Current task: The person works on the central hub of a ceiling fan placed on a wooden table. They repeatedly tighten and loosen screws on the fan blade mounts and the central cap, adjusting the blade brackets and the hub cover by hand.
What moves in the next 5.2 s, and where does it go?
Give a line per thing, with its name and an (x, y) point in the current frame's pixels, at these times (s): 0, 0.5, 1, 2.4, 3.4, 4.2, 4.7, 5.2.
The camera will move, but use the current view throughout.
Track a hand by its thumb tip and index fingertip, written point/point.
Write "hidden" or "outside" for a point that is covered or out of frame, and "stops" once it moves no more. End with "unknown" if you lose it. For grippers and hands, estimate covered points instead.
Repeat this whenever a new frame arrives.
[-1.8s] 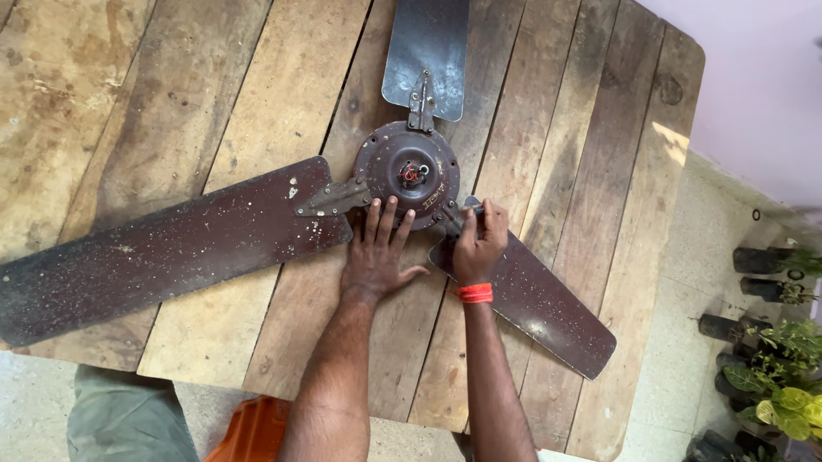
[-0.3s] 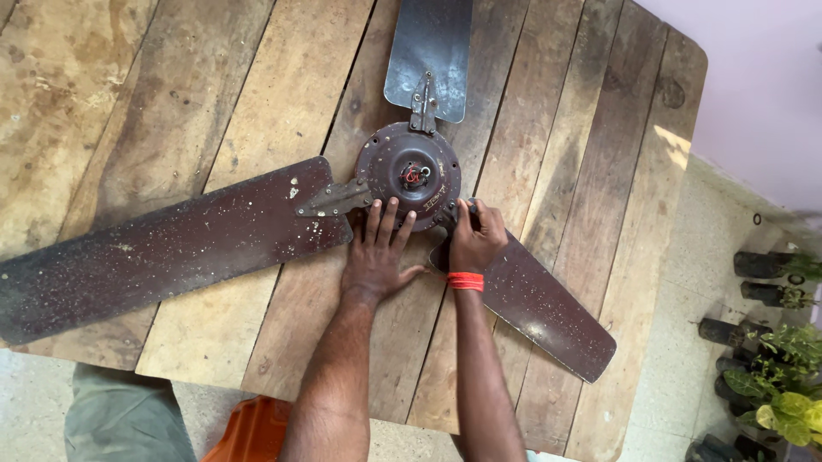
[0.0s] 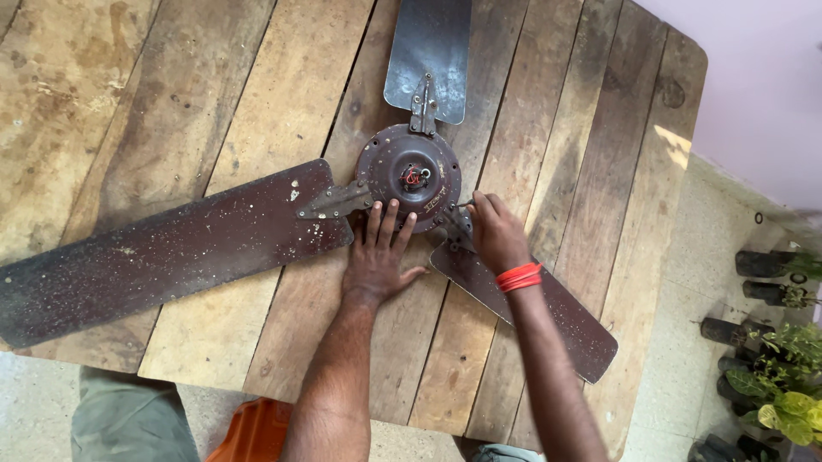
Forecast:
small dark-handled screwdriver: (469, 204) (464, 202) (471, 208) (472, 209) (477, 210) (460, 219) (460, 212) (455, 220)
right hand: (470, 206)/(473, 195) (456, 200)/(478, 212) (476, 200)/(476, 216) (471, 200)/(478, 218) (474, 198)/(476, 218) (448, 214)/(450, 216) (443, 211)/(458, 227) (450, 222)/(461, 221)

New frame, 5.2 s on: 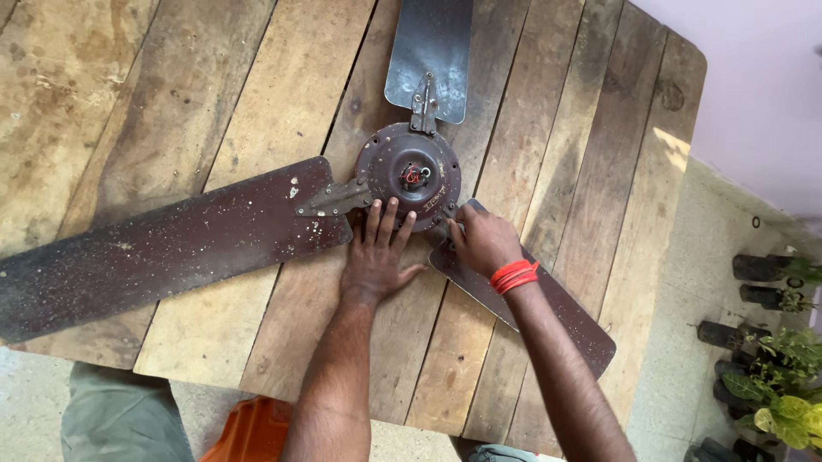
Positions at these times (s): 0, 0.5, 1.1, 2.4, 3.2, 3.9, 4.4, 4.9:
small dark-handled screwdriver: (456, 221) (454, 216) (453, 220) (461, 214) (462, 210) (463, 207) stops
right hand: (451, 222)/(462, 222) (463, 218)/(463, 219) (449, 223)/(454, 231) (465, 210)/(465, 215) (459, 208)/(462, 210) (461, 203)/(457, 219) (475, 204)/(472, 204) (477, 210)/(474, 207)

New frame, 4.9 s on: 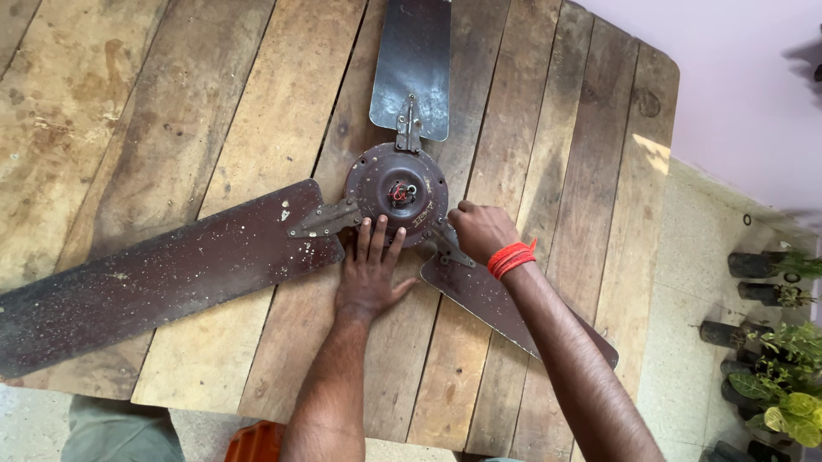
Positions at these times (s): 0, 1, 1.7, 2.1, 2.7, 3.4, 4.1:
small dark-handled screwdriver: (450, 218) (447, 223) (451, 217) (459, 216) (462, 207) (450, 220) hidden
left hand: (416, 283)/(401, 227) (415, 283)/(401, 228) (415, 284)/(400, 227) (415, 285)/(400, 228) (416, 283)/(401, 227) (416, 283)/(401, 228) (403, 320)/(398, 260)
right hand: (459, 223)/(457, 221) (447, 219)/(454, 236) (441, 219)/(454, 214) (443, 220)/(457, 215) (463, 207)/(465, 208) (458, 225)/(462, 225) (450, 260)/(452, 264)

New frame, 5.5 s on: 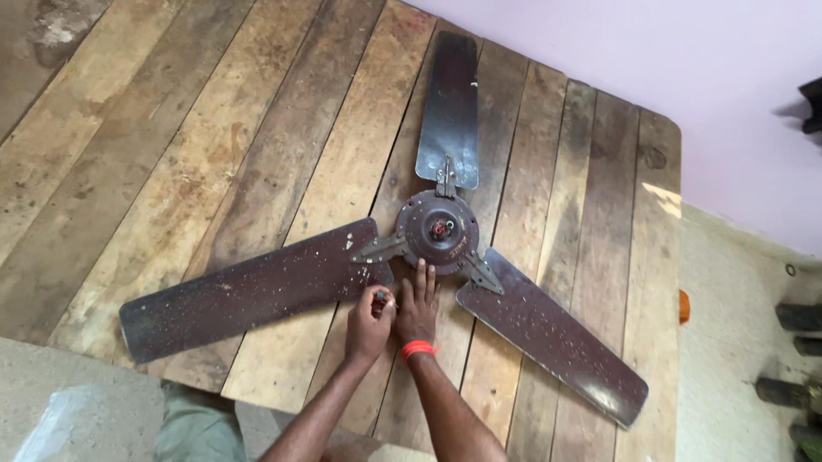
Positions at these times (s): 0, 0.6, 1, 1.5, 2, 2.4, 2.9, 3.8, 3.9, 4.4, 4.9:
small dark-handled screwdriver: (381, 298) (386, 237) (394, 238) (400, 232) (391, 235) (396, 235) stops
left hand: (393, 301)/(389, 292) (392, 238)/(393, 233) (389, 236)/(399, 231) (391, 234)/(399, 233) (402, 231)/(404, 223) (395, 235)/(403, 225) (390, 236)/(402, 228) (396, 237)/(406, 226) (393, 237)/(409, 227) (409, 242)/(407, 233) (405, 240)/(404, 230)

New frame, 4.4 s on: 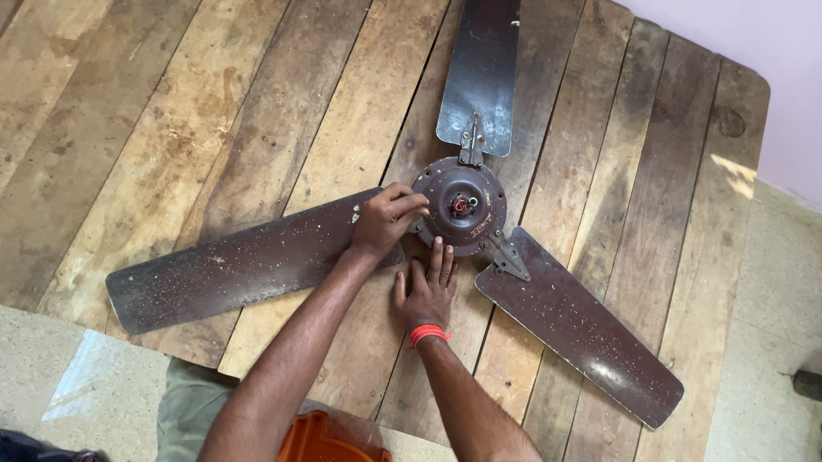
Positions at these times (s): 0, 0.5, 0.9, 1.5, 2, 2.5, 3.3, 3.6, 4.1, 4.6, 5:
small dark-handled screwdriver: (419, 209) (418, 204) (412, 211) (417, 220) (415, 224) (427, 221) (425, 219) (424, 218) (417, 223) (421, 222) (424, 228)
left hand: (427, 211)/(425, 200) (422, 208)/(422, 196) (417, 216)/(418, 202) (427, 225)/(418, 214) (416, 222)/(419, 211) (422, 222)/(437, 208) (429, 222)/(430, 212) (422, 220)/(432, 209) (418, 222)/(419, 212) (416, 222)/(425, 211) (426, 230)/(429, 222)

